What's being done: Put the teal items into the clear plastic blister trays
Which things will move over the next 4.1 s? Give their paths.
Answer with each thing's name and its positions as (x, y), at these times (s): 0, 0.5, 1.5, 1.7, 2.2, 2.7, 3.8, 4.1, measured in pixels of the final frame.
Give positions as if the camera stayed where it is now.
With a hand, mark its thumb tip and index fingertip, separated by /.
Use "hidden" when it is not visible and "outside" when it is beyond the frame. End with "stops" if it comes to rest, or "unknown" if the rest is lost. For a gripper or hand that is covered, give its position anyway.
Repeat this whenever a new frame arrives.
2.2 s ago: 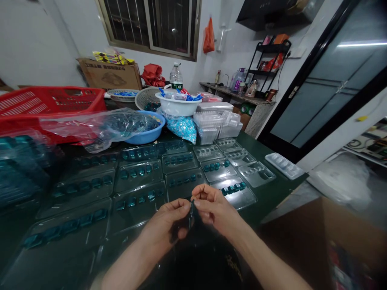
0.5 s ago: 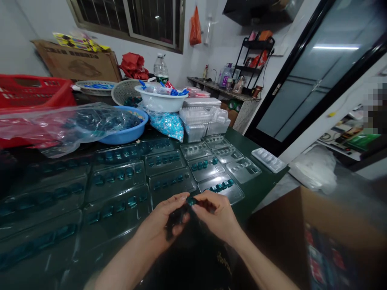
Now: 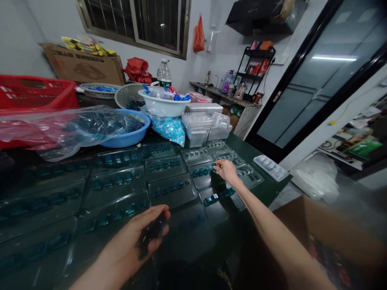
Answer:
handful of teal plastic pieces: (151, 232) (149, 231) (150, 234) (152, 242) (150, 241) (151, 246) (125, 227) (123, 229)
teal plastic piece: hidden hidden hidden (160, 224) (161, 217) (165, 219) (186, 154) (185, 155)
left hand: (165, 209)/(167, 208) (161, 210)/(165, 209) (153, 206)/(160, 213) (160, 209)/(165, 217) (160, 212)/(163, 216) (163, 218)/(162, 223) (136, 205)/(146, 201) (135, 205)/(145, 205)
right hand: (215, 166)/(215, 164) (215, 166)/(216, 163) (200, 178)/(198, 167) (164, 223)/(169, 218) (170, 211)/(171, 214) (172, 217)/(173, 218) (186, 152)/(188, 151) (184, 154)/(189, 154)

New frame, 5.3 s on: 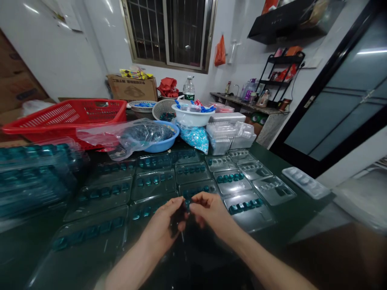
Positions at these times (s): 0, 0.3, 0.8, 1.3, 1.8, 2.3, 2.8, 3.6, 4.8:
handful of teal plastic pieces: (178, 217) (180, 232) (181, 231) (182, 231) (183, 225) (185, 237) (188, 229) (179, 221) (136, 233)
teal plastic piece: (187, 205) (194, 207) (192, 205) (197, 213) (199, 218) (200, 223) (204, 215) (227, 194) (187, 209)
left hand: (184, 201)/(185, 202) (190, 209)/(190, 206) (191, 209)/(190, 204) (193, 212)/(192, 209) (198, 218)/(197, 219) (199, 214)/(198, 219) (201, 209)/(201, 208) (186, 203)/(187, 202) (140, 213)/(149, 209)
right hand: (193, 205)/(192, 203) (200, 204)/(198, 201) (197, 209)/(195, 207) (204, 211)/(198, 213) (203, 223)/(205, 222) (206, 219)/(209, 223) (213, 219)/(208, 204) (233, 193)/(228, 191) (193, 200)/(186, 208)

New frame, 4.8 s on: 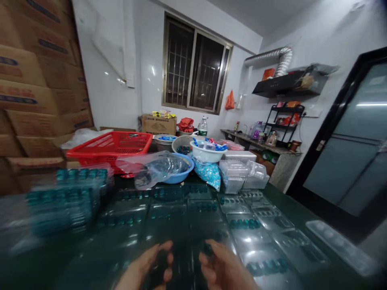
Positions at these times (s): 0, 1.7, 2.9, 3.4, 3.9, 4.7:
handful of teal plastic pieces: (157, 270) outside hidden hidden (174, 274) outside
teal plastic piece: (207, 251) outside (230, 195) (230, 197) (230, 199) (230, 201)
left hand: (165, 246)/(170, 243) (109, 286)/outside unknown
right hand: (213, 241)/(206, 249) outside (229, 193)/(230, 191) (230, 197)/(231, 195) (229, 195)/(230, 193) (197, 273)/(189, 272)

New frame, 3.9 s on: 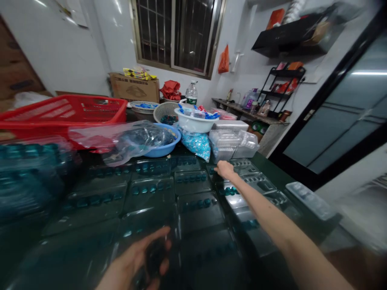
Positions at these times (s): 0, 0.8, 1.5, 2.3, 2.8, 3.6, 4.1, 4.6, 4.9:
handful of teal plastic pieces: (154, 258) (162, 288) outside hidden hidden outside (183, 289) (189, 275) (193, 259)
teal plastic piece: hidden (169, 256) (184, 257) (185, 266) (184, 277) (189, 262) (197, 262) (209, 242) (208, 235)
left hand: (159, 241)/(169, 229) (167, 245)/(182, 262) (179, 257)/(179, 249) (182, 264)/(183, 264) (180, 273)/(181, 280) (190, 262)/(193, 261) (200, 256)/(201, 269) (204, 235)/(203, 257) (205, 228)/(204, 248)
right hand: (217, 167)/(219, 164) (179, 254)/(171, 254) (189, 253)/(189, 257) (186, 272)/(188, 271) (188, 277)/(188, 288) (195, 274)/(195, 282) (208, 274)/(200, 256) (214, 251)/(209, 240) (212, 242)/(206, 241)

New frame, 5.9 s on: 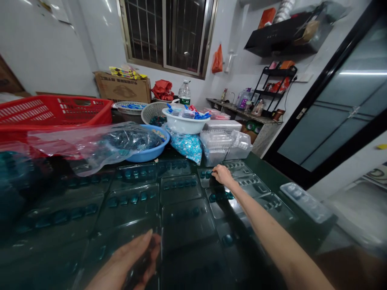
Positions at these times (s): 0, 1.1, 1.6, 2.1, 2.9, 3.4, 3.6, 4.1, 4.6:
handful of teal plastic pieces: (140, 269) outside outside outside outside hidden hidden hidden hidden
left hand: (156, 234)/(160, 236) outside unknown
right hand: (213, 171)/(213, 169) (162, 281)/(163, 289) outside/(137, 287) (117, 112)/(112, 96) outside outside outside outside outside

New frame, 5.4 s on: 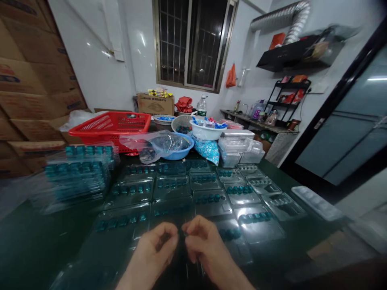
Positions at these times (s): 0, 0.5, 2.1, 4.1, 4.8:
teal plastic piece: (182, 234) (192, 237) (214, 228) (233, 171) (232, 175)
left hand: (182, 234)/(178, 239) (189, 232)/(185, 240) (204, 225)/(200, 230) unknown
right hand: (189, 241)/(192, 234) (196, 234)/(200, 228) (212, 231)/(216, 228) (233, 171)/(232, 168) (192, 226)/(184, 222)

